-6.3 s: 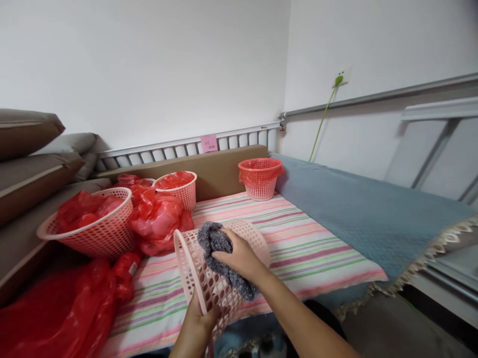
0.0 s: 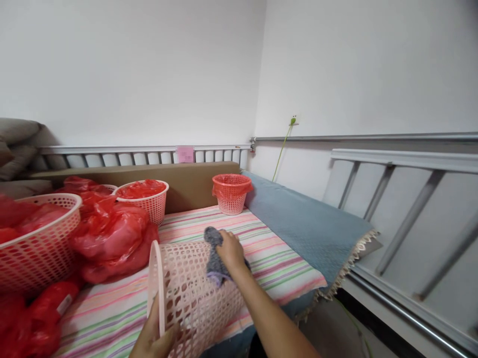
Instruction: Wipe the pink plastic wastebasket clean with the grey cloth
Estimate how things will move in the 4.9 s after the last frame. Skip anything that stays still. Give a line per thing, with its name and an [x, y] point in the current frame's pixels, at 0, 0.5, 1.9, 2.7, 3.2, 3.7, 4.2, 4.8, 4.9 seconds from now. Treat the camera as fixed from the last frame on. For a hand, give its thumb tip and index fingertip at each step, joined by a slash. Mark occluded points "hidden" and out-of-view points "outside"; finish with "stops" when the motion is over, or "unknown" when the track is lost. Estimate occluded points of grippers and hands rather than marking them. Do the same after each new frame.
pink plastic wastebasket: [194, 291] [194, 291] [208, 271] hidden hidden [196, 289] [208, 280] [196, 292] [196, 292]
grey cloth: [217, 256] [214, 262] [170, 278] [224, 258] [176, 285] [228, 255] [170, 288] [231, 256] [232, 256]
right hand: [221, 245]/[218, 234] [215, 251]/[211, 226] [162, 273]/[159, 251] [225, 245]/[220, 234] [173, 263]/[170, 249] [233, 241]/[228, 233] [169, 264]/[167, 250] [235, 243]/[230, 235] [235, 244]/[231, 235]

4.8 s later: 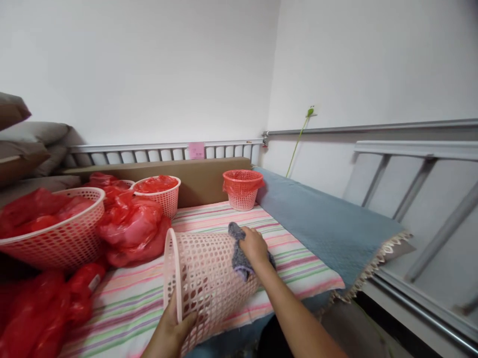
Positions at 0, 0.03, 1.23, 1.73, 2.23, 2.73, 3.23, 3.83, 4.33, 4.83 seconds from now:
grey cloth: [242, 252] [242, 251] [241, 258] [192, 281] [230, 253] [244, 255] [188, 272] [241, 253] [190, 270] [245, 253]
left hand: [199, 304]/[185, 273] [199, 305]/[185, 273] [197, 285]/[185, 261] [195, 295]/[185, 267] [200, 307]/[185, 276] [197, 280]/[185, 257] [192, 304]/[185, 268] [194, 297]/[181, 271] [193, 304]/[185, 274] [198, 289]/[187, 263]
right hand: [245, 239]/[241, 231] [246, 239]/[241, 231] [246, 247]/[242, 235] [194, 258]/[190, 243] [233, 242]/[228, 233] [244, 241]/[240, 233] [185, 251]/[179, 238] [242, 239]/[238, 232] [188, 247]/[183, 237] [249, 240]/[244, 232]

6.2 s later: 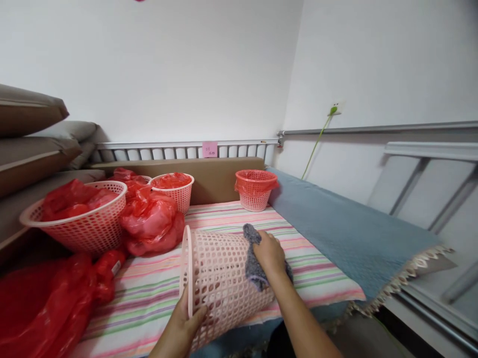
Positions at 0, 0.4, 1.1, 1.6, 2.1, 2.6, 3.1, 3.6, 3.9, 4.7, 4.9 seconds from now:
pink plastic wastebasket: [226, 280] [223, 267] [219, 275] [223, 266] [222, 274] [219, 279] [218, 282] [226, 282] [227, 283] stops
grey cloth: [256, 257] [198, 274] [259, 262] [205, 268] [253, 248] [236, 266] [233, 258] [259, 258] [221, 267] [261, 254] [246, 258]
left hand: [207, 296]/[196, 271] [209, 311]/[206, 288] [215, 266]/[202, 245] [218, 294]/[209, 264] [220, 310]/[212, 277] [215, 278]/[197, 255] [211, 294]/[194, 270] [215, 275]/[199, 247] [215, 290]/[199, 258] [218, 299]/[202, 268] [216, 303]/[200, 271]
right hand: [257, 243]/[254, 233] [190, 253]/[190, 239] [262, 249]/[259, 237] [202, 244]/[198, 235] [253, 235]/[251, 229] [235, 247]/[232, 237] [236, 243]/[232, 235] [263, 245]/[260, 235] [220, 244]/[215, 235] [266, 241]/[261, 234] [245, 242]/[240, 235]

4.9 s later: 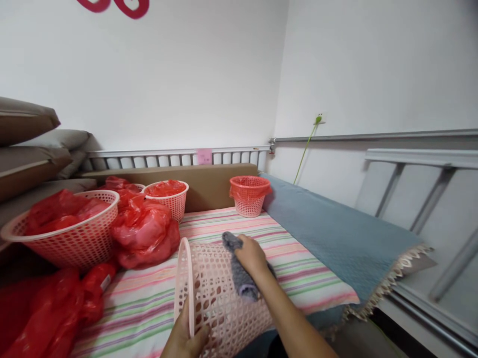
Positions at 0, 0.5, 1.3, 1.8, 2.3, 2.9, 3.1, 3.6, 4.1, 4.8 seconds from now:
pink plastic wastebasket: [222, 296] [220, 298] [198, 273] [183, 280] stops
grey cloth: [241, 266] [218, 267] [278, 297] [254, 283] [157, 275] [167, 239] [155, 256] [182, 233] [196, 261] [172, 276]
left hand: [210, 315]/[195, 282] [209, 315]/[192, 287] [168, 286]/[169, 282] [160, 265]/[161, 248] [178, 275]/[175, 262] [174, 270]/[182, 257] [175, 272]/[181, 258] [176, 270]/[183, 258] [171, 273]/[163, 253] [161, 273]/[145, 241]
right hand: [240, 249]/[234, 242] [221, 251]/[214, 242] [276, 273]/[272, 269] [252, 261]/[251, 254] [147, 256]/[138, 248] [159, 230]/[157, 226] [140, 253]/[138, 251] [180, 219]/[178, 217] [196, 242]/[190, 239] [165, 271]/[160, 266]

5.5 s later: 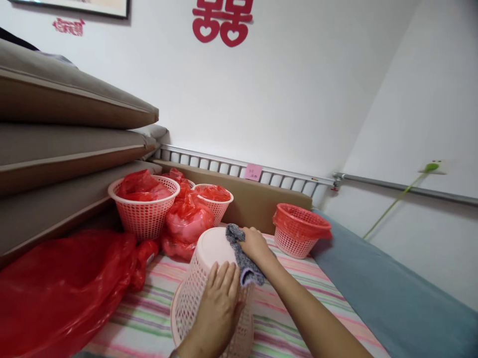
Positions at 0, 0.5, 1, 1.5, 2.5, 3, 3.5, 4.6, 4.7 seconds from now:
grey cloth: [243, 256] [218, 257] [225, 251] [206, 242] [227, 243] [239, 270] [209, 254] [212, 266] [190, 259]
left hand: [239, 294]/[242, 271] [228, 289]/[240, 276] [241, 264]/[239, 253] [210, 249]/[214, 244] [232, 250]/[237, 249] [239, 289]/[255, 280] [202, 265]/[217, 256] [204, 275]/[219, 274] [188, 270]/[205, 260]
right hand: [241, 240]/[239, 233] [208, 245]/[203, 236] [247, 237]/[240, 236] [246, 236]/[237, 235] [247, 236]/[249, 229] unknown

